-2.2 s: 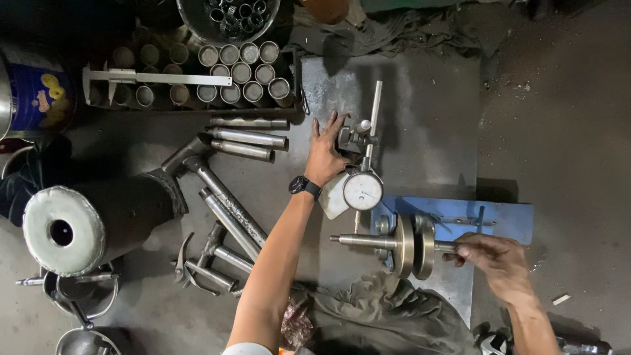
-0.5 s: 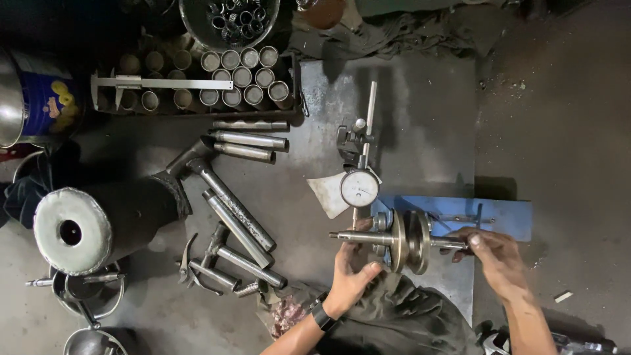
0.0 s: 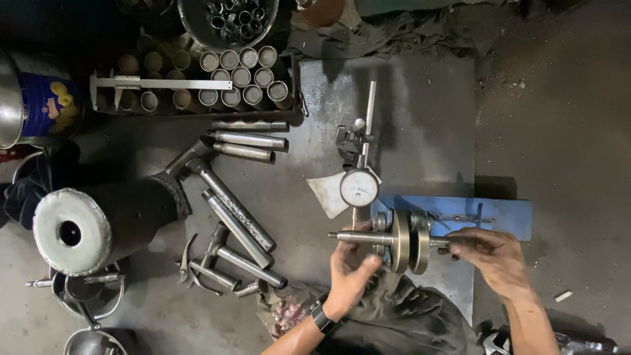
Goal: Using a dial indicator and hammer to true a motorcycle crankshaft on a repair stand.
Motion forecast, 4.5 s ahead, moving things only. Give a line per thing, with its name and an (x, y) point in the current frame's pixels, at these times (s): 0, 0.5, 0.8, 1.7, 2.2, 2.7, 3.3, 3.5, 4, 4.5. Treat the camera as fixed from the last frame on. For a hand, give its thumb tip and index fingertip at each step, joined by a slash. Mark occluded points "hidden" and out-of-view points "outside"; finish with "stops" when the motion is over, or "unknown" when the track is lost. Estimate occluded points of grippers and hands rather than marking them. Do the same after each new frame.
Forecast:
steel crankshaft with connecting rod: (409, 242) (449, 322) (494, 340) outside outside (457, 286) (423, 249) (420, 245) stops
left hand: (379, 259)/(369, 226) (379, 297)/(406, 292) (538, 346)/(540, 339) (426, 209)/(434, 200) outside/(575, 324) (395, 288)/(398, 274) (374, 252)/(379, 251) (372, 248)/(377, 249) (393, 267)/(378, 231) (397, 268)/(381, 232)
right hand: (456, 250)/(453, 238) outside/(516, 306) (539, 324)/(490, 270) outside outside (504, 310)/(505, 273) (461, 260)/(464, 245) (453, 256)/(455, 241) (470, 241)/(463, 251) (466, 253)/(462, 244)

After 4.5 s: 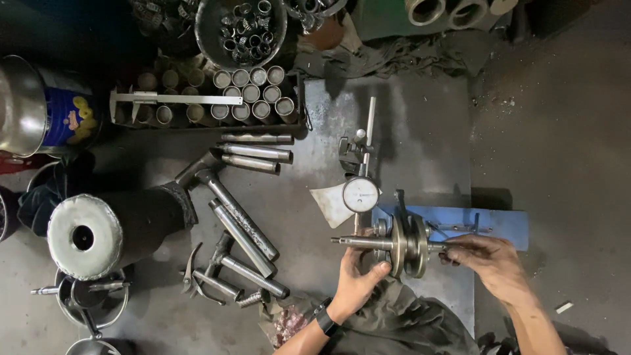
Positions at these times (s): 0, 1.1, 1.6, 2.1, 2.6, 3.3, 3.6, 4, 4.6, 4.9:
steel crankshaft with connecting rod: (408, 246) (407, 247) (409, 247) (408, 248) (407, 245) outside outside (171, 351) (82, 329) (86, 307)
large metal-handled hammer: (225, 199) (225, 199) (225, 199) (225, 199) (225, 199) (225, 199) (225, 199) (226, 192) (217, 181) (165, 240)
left hand: (388, 266)/(373, 233) (387, 265)/(371, 233) (387, 266)/(371, 233) (387, 266)/(372, 234) (367, 249)/(369, 247) outside outside outside (64, 353)/(87, 343) (68, 328)/(92, 323)
right hand: (454, 253)/(451, 245) (453, 254)/(450, 247) (451, 262)/(449, 238) (455, 252)/(451, 250) (423, 240)/(425, 206) outside/(595, 339) outside/(159, 293) (227, 210)/(231, 197) (194, 225)/(200, 207) (106, 290)/(109, 282)

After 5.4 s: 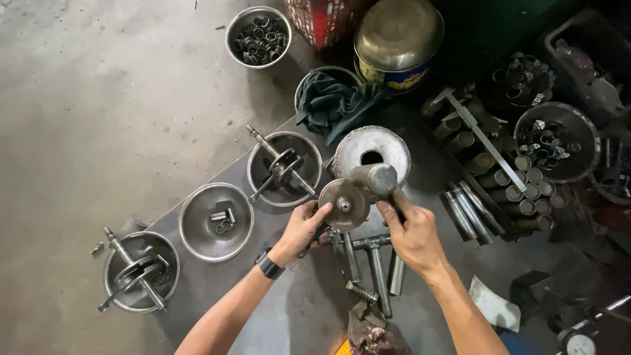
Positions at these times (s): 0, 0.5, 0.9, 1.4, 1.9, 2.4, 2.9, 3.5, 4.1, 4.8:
steel crankshaft with connecting rod: (343, 204) (341, 203) (342, 204) (330, 205) outside outside outside outside outside outside
large metal-handled hammer: (388, 200) (393, 186) (439, 210) (422, 214) (419, 224) stops
left hand: (328, 205)/(332, 212) (329, 205)/(331, 211) (329, 202)/(334, 209) (315, 215)/(318, 221) outside outside outside outside/(510, 354) outside outside
right hand: (383, 206)/(384, 190) (391, 193)/(394, 192) (443, 212)/(455, 192) (435, 226)/(446, 204) outside outside outside outside outside outside

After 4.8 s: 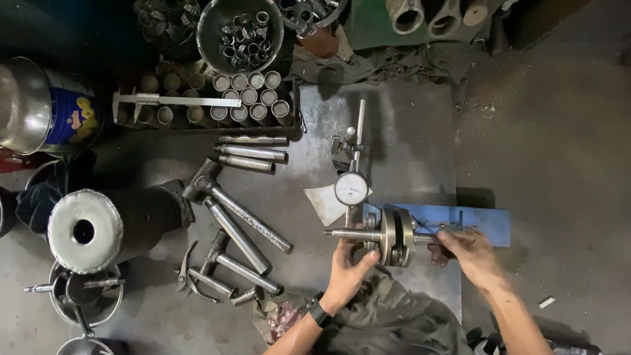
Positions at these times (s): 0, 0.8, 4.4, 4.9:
steel crankshaft with connecting rod: (395, 237) (393, 236) outside outside
left hand: (376, 254)/(364, 228) (372, 254)/(362, 230) outside outside
right hand: (442, 237)/(435, 246) (439, 230)/(437, 204) unknown

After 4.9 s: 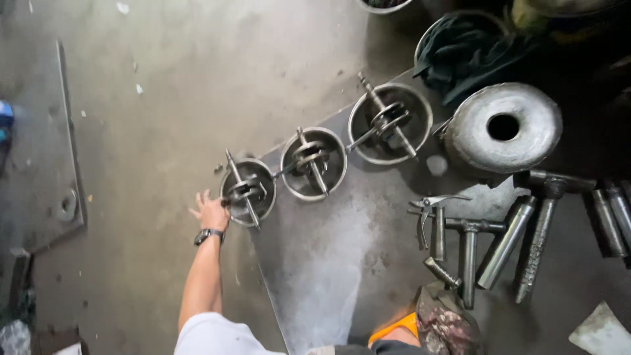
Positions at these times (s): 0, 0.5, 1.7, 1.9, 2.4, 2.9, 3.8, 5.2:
long-shaft steel crankshaft with connecting rod: (245, 189) (264, 181) outside outside outside outside outside outside
left hand: (228, 208)/(226, 198) (246, 181)/(240, 181) outside outside outside outside outside outside

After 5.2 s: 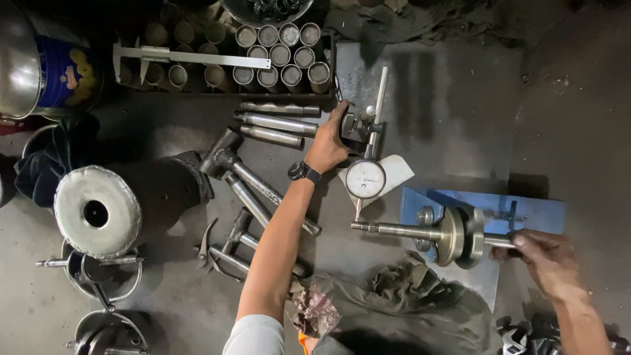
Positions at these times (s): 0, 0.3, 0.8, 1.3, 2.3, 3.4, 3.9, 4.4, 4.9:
long-shaft steel crankshaft with connecting rod: (458, 237) (457, 236) (453, 230) (451, 230) outside outside outside (490, 279) (459, 249)
white sheet scrap: (392, 175) (392, 175) (393, 179) (339, 186) stops
left hand: (357, 147)/(347, 100) (373, 216)/(360, 190) (392, 236)/(383, 200) (397, 252)/(377, 203) (531, 302)/(557, 294) (592, 260)/(579, 233) outside (417, 275)/(418, 256) (401, 248)/(401, 233)
right hand: (517, 239)/(505, 240) (517, 240)/(503, 228) (508, 238)/(500, 235) (524, 230)/(507, 226) (561, 344)/(609, 265) outside outside (545, 306)/(542, 277) (498, 268)/(495, 245)

